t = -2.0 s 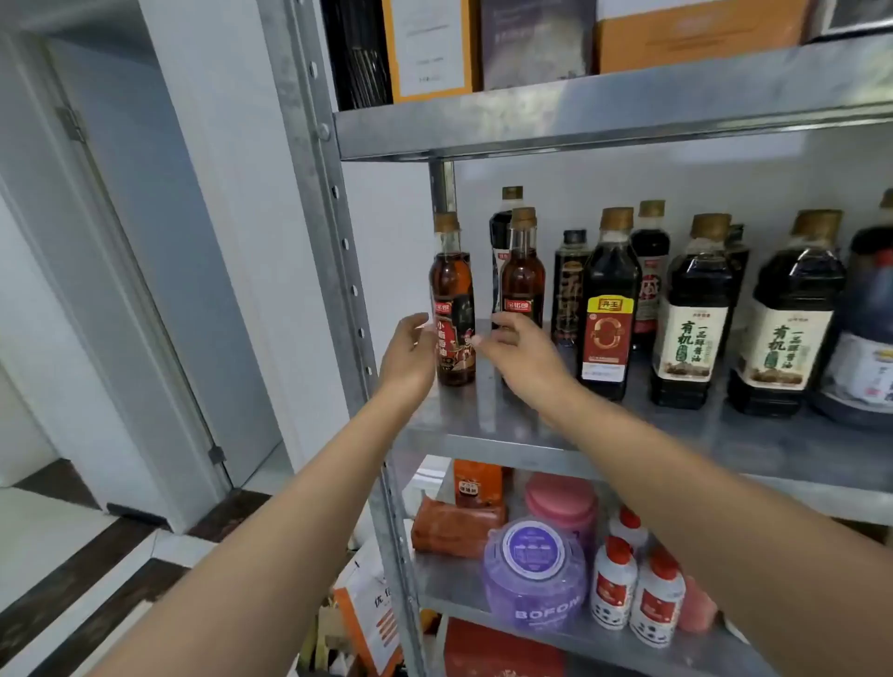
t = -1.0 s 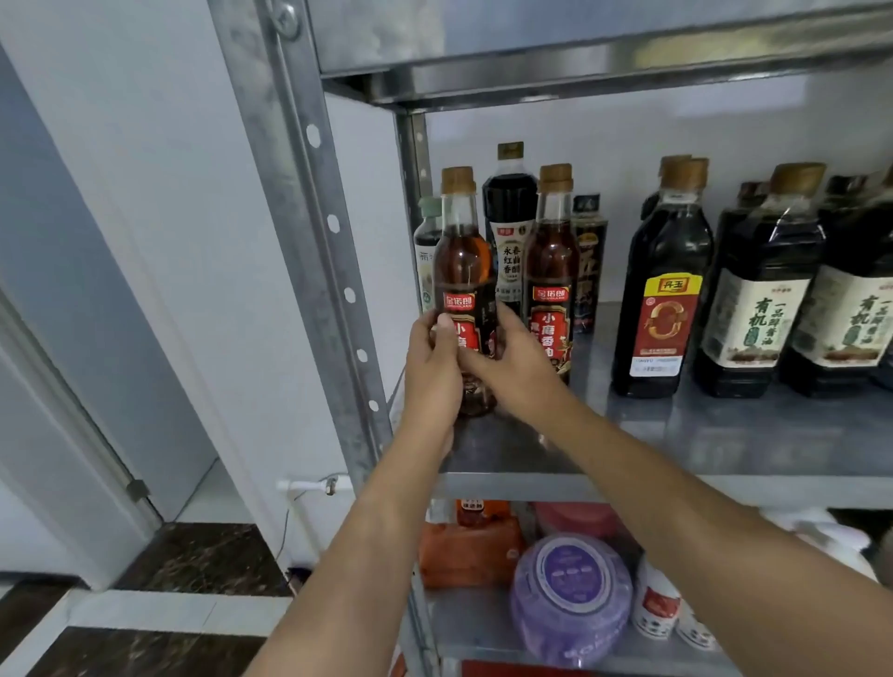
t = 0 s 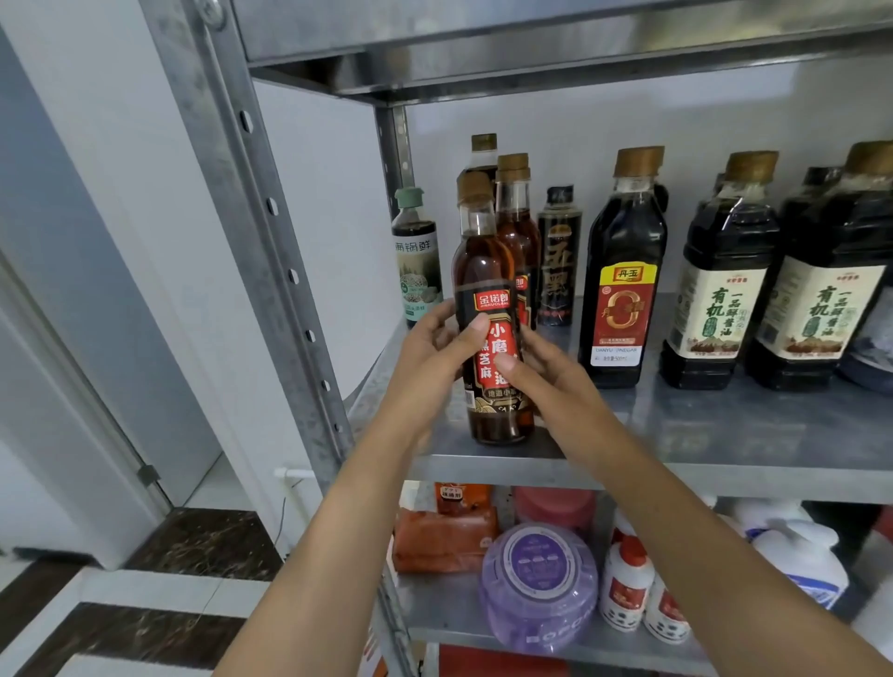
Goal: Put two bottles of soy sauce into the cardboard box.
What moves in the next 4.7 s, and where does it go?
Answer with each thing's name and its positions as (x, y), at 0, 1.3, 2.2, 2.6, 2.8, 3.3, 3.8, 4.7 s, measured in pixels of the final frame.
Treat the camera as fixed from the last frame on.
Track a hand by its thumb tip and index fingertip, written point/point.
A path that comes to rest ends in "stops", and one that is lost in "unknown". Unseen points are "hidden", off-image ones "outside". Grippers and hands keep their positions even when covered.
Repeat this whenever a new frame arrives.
amber bottle with red and black label and gold cap: (490, 318) (463, 322) (465, 321) (459, 307) (462, 295) (498, 323) (506, 333) (607, 350)
left hand: (486, 319)/(474, 299) (479, 307)/(450, 291) (495, 340)/(465, 304) (477, 326)/(460, 297) (487, 307)/(461, 285) (473, 295)/(508, 314) (520, 313)/(521, 326) (584, 321)/(615, 346)
right hand: (497, 364)/(493, 320) (476, 398)/(491, 320) (479, 404)/(488, 331) (473, 393)/(483, 324) (448, 396)/(484, 328) (506, 392)/(497, 370) (542, 366)/(483, 391) (652, 378)/(540, 405)

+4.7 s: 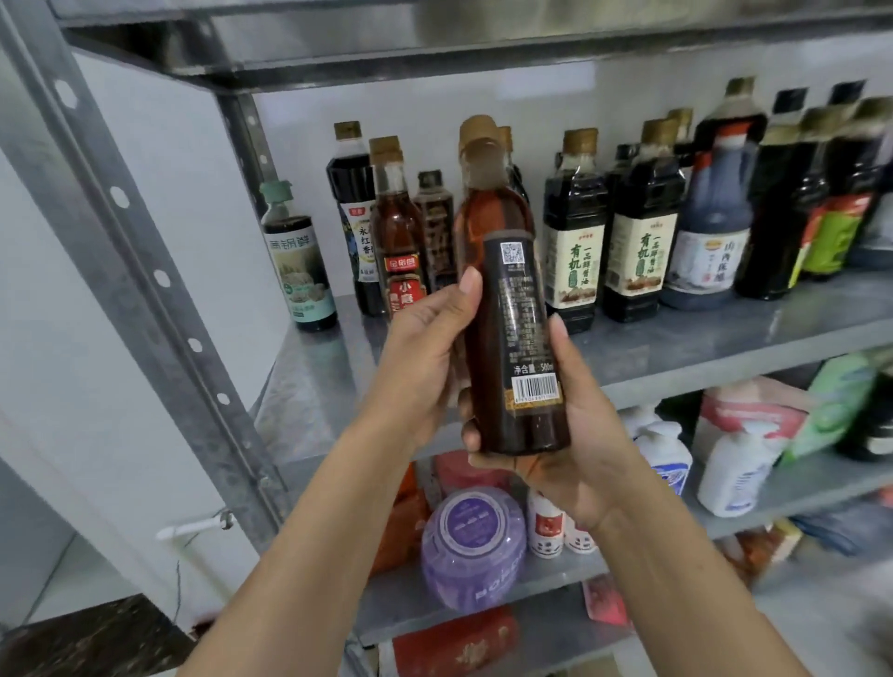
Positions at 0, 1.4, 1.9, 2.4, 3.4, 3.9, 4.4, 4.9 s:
amber bottle with red and black label and gold cap: (505, 300) outside outside outside outside outside outside outside
left hand: (482, 278)/(510, 298) outside outside outside outside outside outside outside
right hand: (545, 317)/(456, 365) outside outside outside outside outside outside outside

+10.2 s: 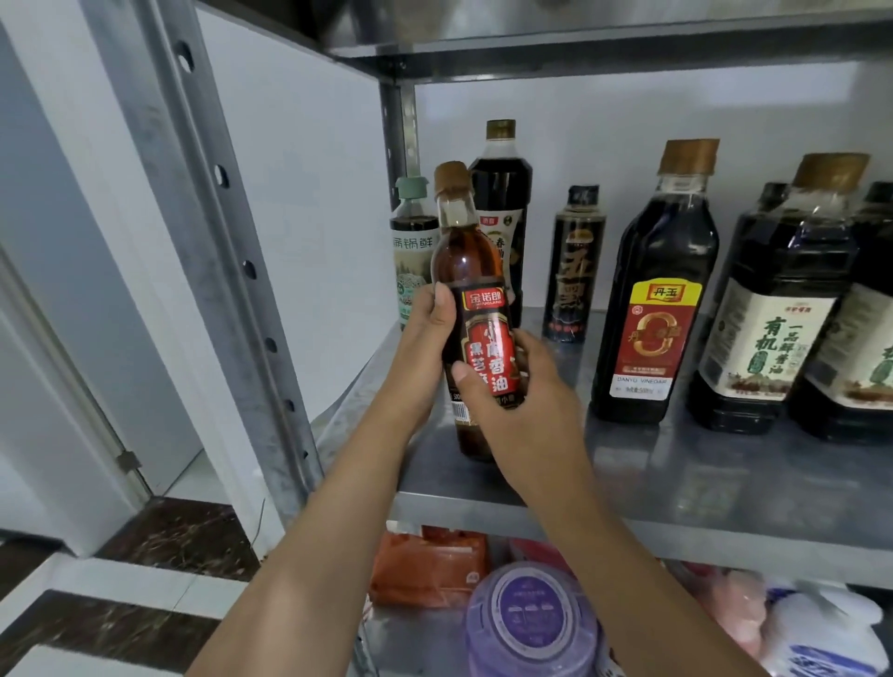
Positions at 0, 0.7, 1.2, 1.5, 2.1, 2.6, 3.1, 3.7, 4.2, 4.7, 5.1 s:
amber bottle with red and black label and gold cap: (476, 321) (493, 312) (516, 294) (513, 317) (517, 301) (466, 302) (481, 314) (506, 334) (598, 423) outside hidden
left hand: (460, 280)/(470, 290) (493, 258)/(518, 286) (511, 230)/(555, 263) (532, 265)/(546, 289) (543, 254)/(540, 275) (461, 234)/(517, 244) (525, 259)/(540, 265) (552, 292)/(552, 286) (605, 300)/(661, 354) outside unknown
right hand: (459, 363)/(500, 321) (485, 338)/(507, 322) (524, 358)/(507, 357) (522, 375)/(504, 381) (494, 381)/(546, 336) (468, 395)/(482, 371) (510, 364)/(483, 374) (535, 371)/(493, 393) (627, 443)/(554, 427) outside unknown

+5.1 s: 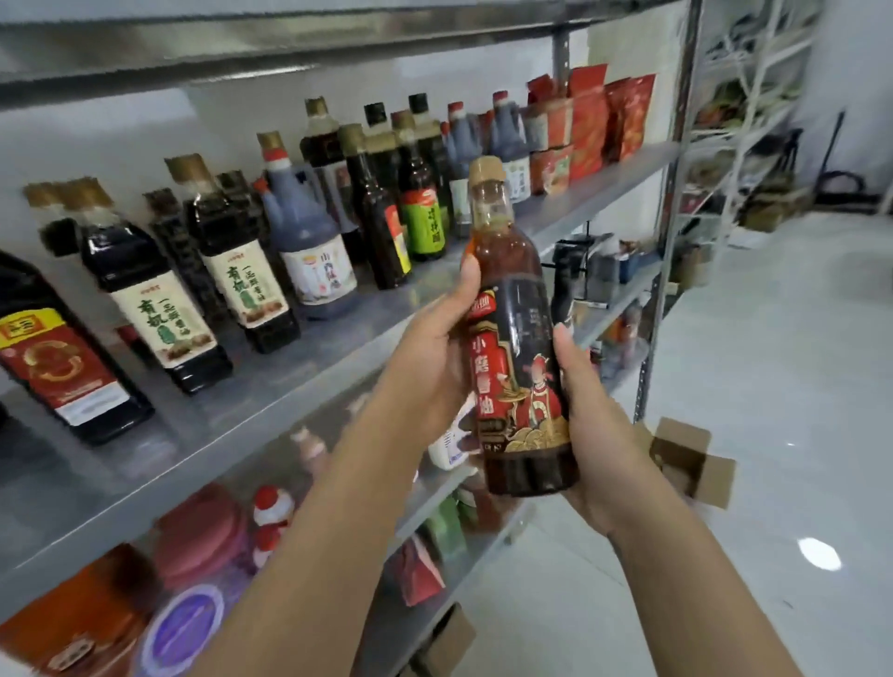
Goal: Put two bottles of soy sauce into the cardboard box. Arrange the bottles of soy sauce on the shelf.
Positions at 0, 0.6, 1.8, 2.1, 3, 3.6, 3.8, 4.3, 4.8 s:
amber bottle with red and black label and gold cap: (512, 342) (754, 329) (763, 305) (767, 346) (686, 463) (672, 474) (678, 462) stops
left hand: (486, 267)/(526, 291) (761, 289)/(737, 301) (733, 318)/(742, 295) (693, 350)/(689, 344) (662, 459)/(653, 453) (665, 466)/(656, 457) (670, 455)/(656, 446) (720, 345)/(707, 340) (742, 182)/(729, 173)
right hand: (546, 330)/(485, 376) (729, 355)/(744, 337) (759, 303)/(764, 298) (763, 347)/(769, 342) (680, 464)/(683, 458) (668, 475)/(672, 471) (679, 466)/(677, 459) (745, 336)/(746, 335) (772, 166)/(763, 162)

